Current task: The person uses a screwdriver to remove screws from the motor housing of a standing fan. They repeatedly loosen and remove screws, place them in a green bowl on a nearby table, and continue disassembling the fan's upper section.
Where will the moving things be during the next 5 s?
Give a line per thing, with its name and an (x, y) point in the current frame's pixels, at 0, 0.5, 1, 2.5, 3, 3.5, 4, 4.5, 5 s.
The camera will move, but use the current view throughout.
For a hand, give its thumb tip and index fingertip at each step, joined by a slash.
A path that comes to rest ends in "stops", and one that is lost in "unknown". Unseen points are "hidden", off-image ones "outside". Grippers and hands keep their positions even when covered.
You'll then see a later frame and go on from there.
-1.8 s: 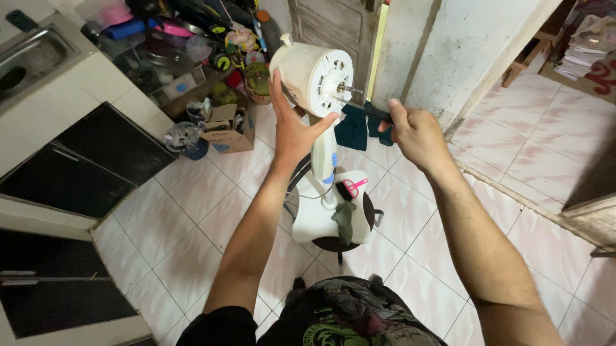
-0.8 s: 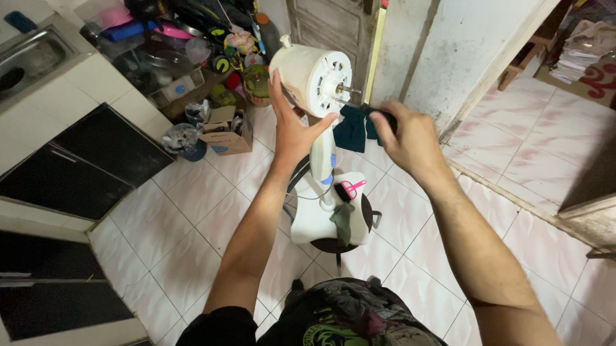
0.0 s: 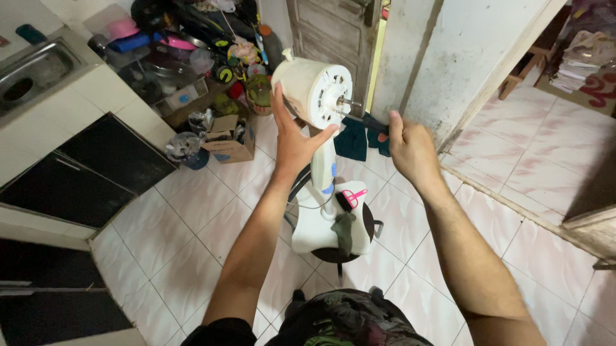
black-handled screwdriver: (371, 122) (371, 123) (369, 119) (364, 123) (370, 121) (369, 122) (373, 124) (363, 120) (358, 123)
right hand: (388, 113)/(382, 129) (382, 120)/(383, 135) (368, 128)/(375, 116) (373, 133)/(371, 120) (383, 126)/(379, 127) (389, 115)/(382, 137) (387, 114)/(391, 134) (369, 136)/(373, 118) (361, 146)/(358, 130)

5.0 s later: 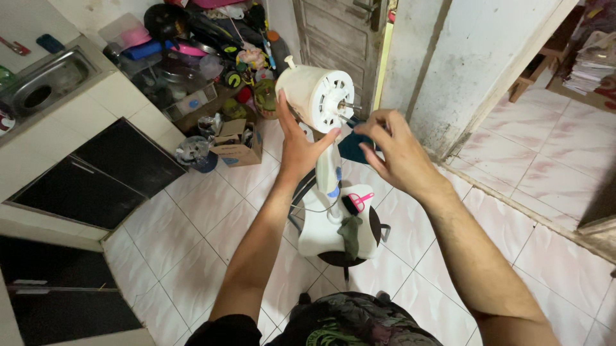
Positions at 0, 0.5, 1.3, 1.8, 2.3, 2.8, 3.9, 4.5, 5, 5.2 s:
black-handled screwdriver: (360, 126) (361, 125) (365, 123) (362, 126) (365, 125) (390, 147) (400, 155) (407, 161) (439, 199) (479, 245)
small metal screw: hidden hidden hidden hidden hidden hidden hidden hidden (375, 163) (412, 182)
left hand: (338, 133)/(278, 92) (339, 132)/(278, 91) (340, 131)/(278, 92) (340, 133)/(279, 93) (339, 134)/(277, 94) (334, 148)/(271, 118) (331, 124)/(339, 111) (336, 134)/(343, 126) (366, 170)/(369, 166) (402, 187)/(406, 184)
right hand: (364, 149)/(360, 132) (370, 139)/(370, 125) (371, 132)/(375, 121) (369, 147)/(366, 135) (378, 138)/(378, 128) (394, 154)/(397, 146) (405, 162)/(407, 156) (412, 169)/(413, 162) (442, 210)/(446, 202) (480, 258)/(485, 252)

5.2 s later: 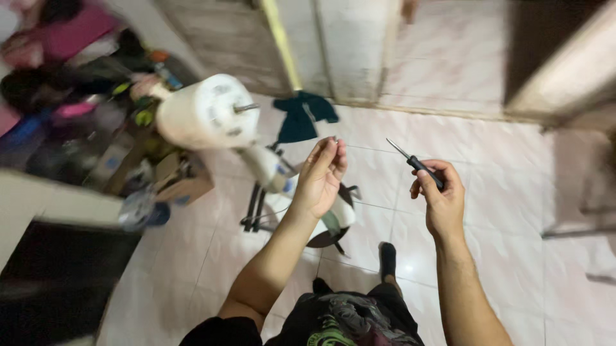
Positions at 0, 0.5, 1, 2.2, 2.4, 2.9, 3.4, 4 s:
black-handled screwdriver: (415, 162) outside outside outside outside outside outside (419, 93)
small metal screw: (335, 138) (484, 155) outside outside outside hidden hidden hidden
left hand: (328, 147)/(331, 143) (478, 157)/(485, 157) outside outside outside outside (513, 118)/(507, 111) (368, 208)/(357, 202)
right hand: (420, 173)/(422, 166) outside outside outside outside outside outside/(615, 55) (430, 96)/(428, 110)

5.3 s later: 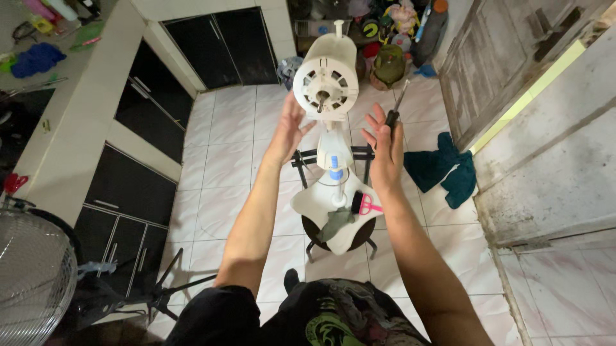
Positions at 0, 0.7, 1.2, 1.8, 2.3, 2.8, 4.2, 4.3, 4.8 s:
black-handled screwdriver: (393, 115) (377, 60) (388, 78) (354, 110) (362, 127) (356, 118) (360, 107) (359, 106) (370, 96)
white standing fan: (333, 142) (333, 137) (329, 134) (329, 130) (331, 131) (333, 128) (328, 128) (329, 127) (339, 124)
left hand: (289, 114)/(299, 86) (321, 78)/(285, 59) (321, 120)/(286, 94) (341, 123)/(322, 105) (321, 125)/(268, 101) (316, 97)/(275, 49) (323, 98)/(283, 56) (324, 97)/(280, 56) (347, 125)/(326, 98)
right hand: (386, 126)/(382, 109) (372, 74)/(367, 55) (391, 88)/(379, 82) (356, 119)/(347, 123) (360, 133)/(362, 135) (354, 125)/(355, 126) (356, 115)/(366, 112) (365, 120)/(364, 107) (369, 107)/(378, 108)

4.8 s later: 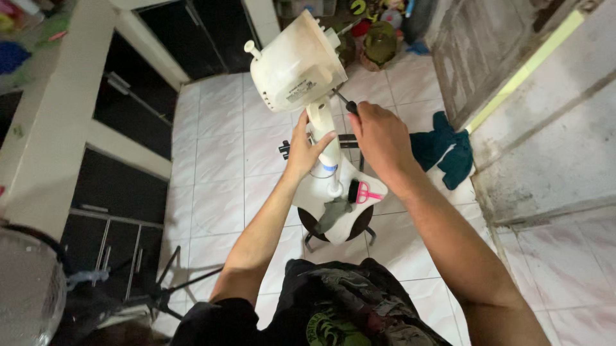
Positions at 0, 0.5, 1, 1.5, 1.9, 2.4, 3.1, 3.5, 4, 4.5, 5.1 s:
black-handled screwdriver: (352, 107) (355, 116) (356, 124) (353, 145) (345, 150) (337, 158) (319, 159) (341, 164) (324, 159) (325, 161) (340, 239)
white standing fan: (324, 133) (326, 137) (335, 142) (350, 150) (351, 153) (352, 162) (359, 163) (365, 162) stops
left hand: (333, 134)/(309, 107) (336, 136)/(318, 113) (339, 142)/(326, 115) (344, 152)/(345, 123) (341, 156)/(345, 128) (335, 161)/(342, 133) (332, 163)/(345, 131) (319, 148)/(326, 124) (310, 150)/(320, 143) (311, 136)/(325, 140) (302, 142)/(309, 151)
right hand: (352, 118)/(362, 118) (354, 124)/(368, 133) (356, 127)/(362, 134) (345, 158)/(355, 143) (341, 169)/(351, 156) (331, 161)/(344, 161) (315, 169)/(326, 168) (340, 171)/(330, 181) (319, 163)/(328, 174) (320, 166)/(324, 178) (330, 245)/(334, 246)

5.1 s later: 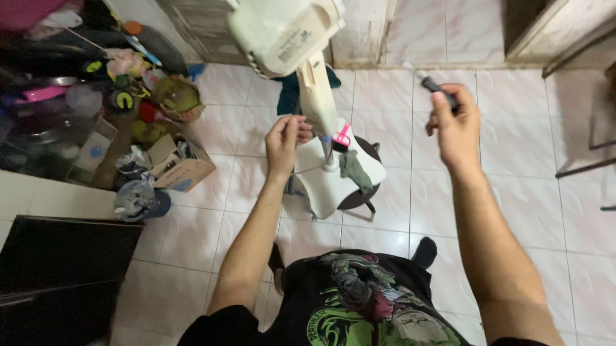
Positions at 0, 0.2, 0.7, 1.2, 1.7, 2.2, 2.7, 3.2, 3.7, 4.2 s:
black-handled screwdriver: (430, 85) (467, 101) (426, 143) (423, 156) (423, 156) (416, 160) (419, 160) (528, 171) outside outside
small metal screw: hidden hidden hidden hidden hidden hidden hidden (475, 143) outside outside
left hand: (293, 121)/(303, 120) (310, 135)/(318, 135) (360, 181)/(357, 180) (367, 157)/(366, 153) (363, 156)/(362, 153) (368, 168)/(363, 164) (370, 164)/(373, 168) (468, 146)/(475, 140) outside outside
right hand: (434, 95)/(434, 95) (472, 109)/(470, 113) (434, 148)/(425, 150) (428, 162)/(423, 163) (428, 161)/(422, 163) (421, 164)/(417, 167) (425, 164)/(419, 167) (533, 181)/(519, 175) outside outside

